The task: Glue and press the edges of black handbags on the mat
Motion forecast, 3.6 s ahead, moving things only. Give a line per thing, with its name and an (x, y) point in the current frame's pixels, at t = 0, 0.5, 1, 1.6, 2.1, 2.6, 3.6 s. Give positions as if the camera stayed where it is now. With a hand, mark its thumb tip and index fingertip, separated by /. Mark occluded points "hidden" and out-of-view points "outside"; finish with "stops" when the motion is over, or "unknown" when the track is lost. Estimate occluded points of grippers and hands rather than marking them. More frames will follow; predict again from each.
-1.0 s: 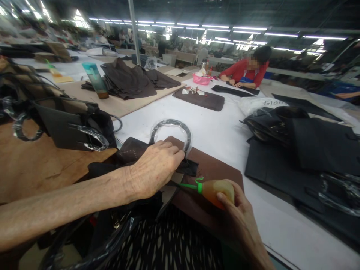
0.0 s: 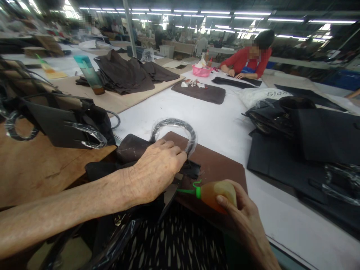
amber glue bottle with green nozzle: (217, 195) (225, 199) (219, 194) (220, 209) (224, 212) (223, 225) (216, 233)
black handbag with wrapped handles: (144, 199) (143, 201) (143, 206) (140, 207) (141, 208) (139, 209) (136, 210)
right hand: (219, 194)/(222, 184) (227, 195)/(228, 187) (220, 192)/(224, 184) (222, 204)/(222, 192) (225, 209)/(225, 195) (226, 220)/(221, 203) (221, 224)/(211, 219)

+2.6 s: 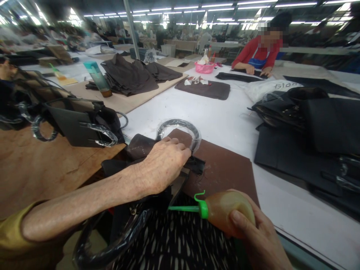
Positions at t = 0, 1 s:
amber glue bottle with green nozzle: (229, 212) (223, 219)
right hand: (232, 206)/(227, 193) (227, 209)/(217, 207)

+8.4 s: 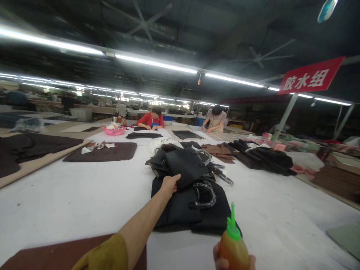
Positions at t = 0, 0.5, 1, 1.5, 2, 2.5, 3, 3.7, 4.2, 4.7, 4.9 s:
amber glue bottle with green nozzle: hidden hidden (230, 261) (185, 230) (192, 216) (143, 247) (122, 267) (163, 221) (143, 211) (121, 213) (122, 208)
black handbag with wrapped handles: (187, 167) (169, 193) (125, 258) outside outside (84, 250) (77, 235) outside outside outside outside

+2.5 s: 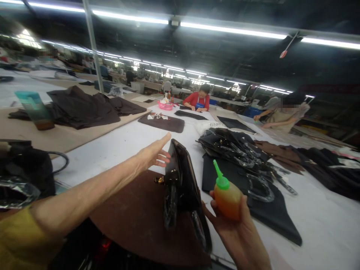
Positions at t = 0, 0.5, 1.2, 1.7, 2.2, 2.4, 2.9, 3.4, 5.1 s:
amber glue bottle with green nozzle: (228, 199) (211, 202) (266, 191) (247, 176) (225, 169) (222, 167) (213, 163) (214, 163) (205, 183)
black handbag with wrapped handles: (181, 180) (174, 170) (170, 196) (174, 201) (169, 200) (168, 196) (159, 194) (157, 203) (164, 197)
left hand: (171, 137)/(167, 146) (189, 181)/(183, 170) (139, 210)/(152, 203) (190, 204)/(202, 192) unknown
right hand: (244, 196)/(224, 189) (221, 197)/(204, 191) (285, 187)/(247, 177) (271, 172)/(238, 166) (245, 163)/(219, 160) (238, 159)/(218, 157) (227, 153)/(210, 152) (228, 154)/(211, 153) (213, 167)/(194, 175)

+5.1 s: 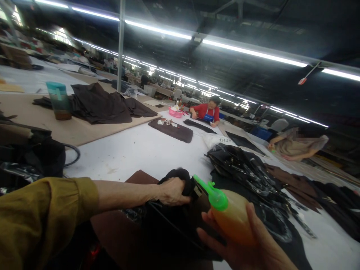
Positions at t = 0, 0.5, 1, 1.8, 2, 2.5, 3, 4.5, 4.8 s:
amber glue bottle with green nozzle: (233, 215) (255, 209) (241, 231) (250, 219) (252, 216) (236, 211) (232, 213) (227, 216) (225, 216)
black handbag with wrapped handles: (177, 218) (184, 214) (154, 242) (150, 231) (141, 235) (137, 235) (137, 236) (135, 245) (134, 247)
left hand: (193, 201)/(185, 196) (194, 183)/(194, 185) (176, 188)/(174, 188) (178, 196)/(178, 193) (171, 198)/(170, 195) (167, 202)/(164, 198) (166, 201)/(165, 198) (165, 203)/(165, 200) (166, 204)/(165, 202)
right hand: (245, 198)/(219, 200) (275, 202)/(240, 199) (258, 222)/(230, 218) unknown

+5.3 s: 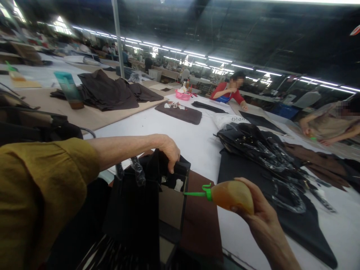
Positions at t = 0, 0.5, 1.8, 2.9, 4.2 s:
amber glue bottle with green nozzle: (231, 197) (228, 216) (232, 212) (208, 185) (209, 196)
black handbag with wrapped handles: (145, 206) (146, 206) (156, 162) (156, 182) (149, 196)
left hand: (171, 174)/(172, 173) (171, 175)/(172, 174) (172, 152)/(174, 146) (172, 169)/(173, 168) (166, 186)/(169, 181)
right hand: (229, 202)/(237, 182) (227, 224)/(233, 199) (236, 212)/(232, 194) (210, 185)/(215, 176) (212, 193)/(212, 187)

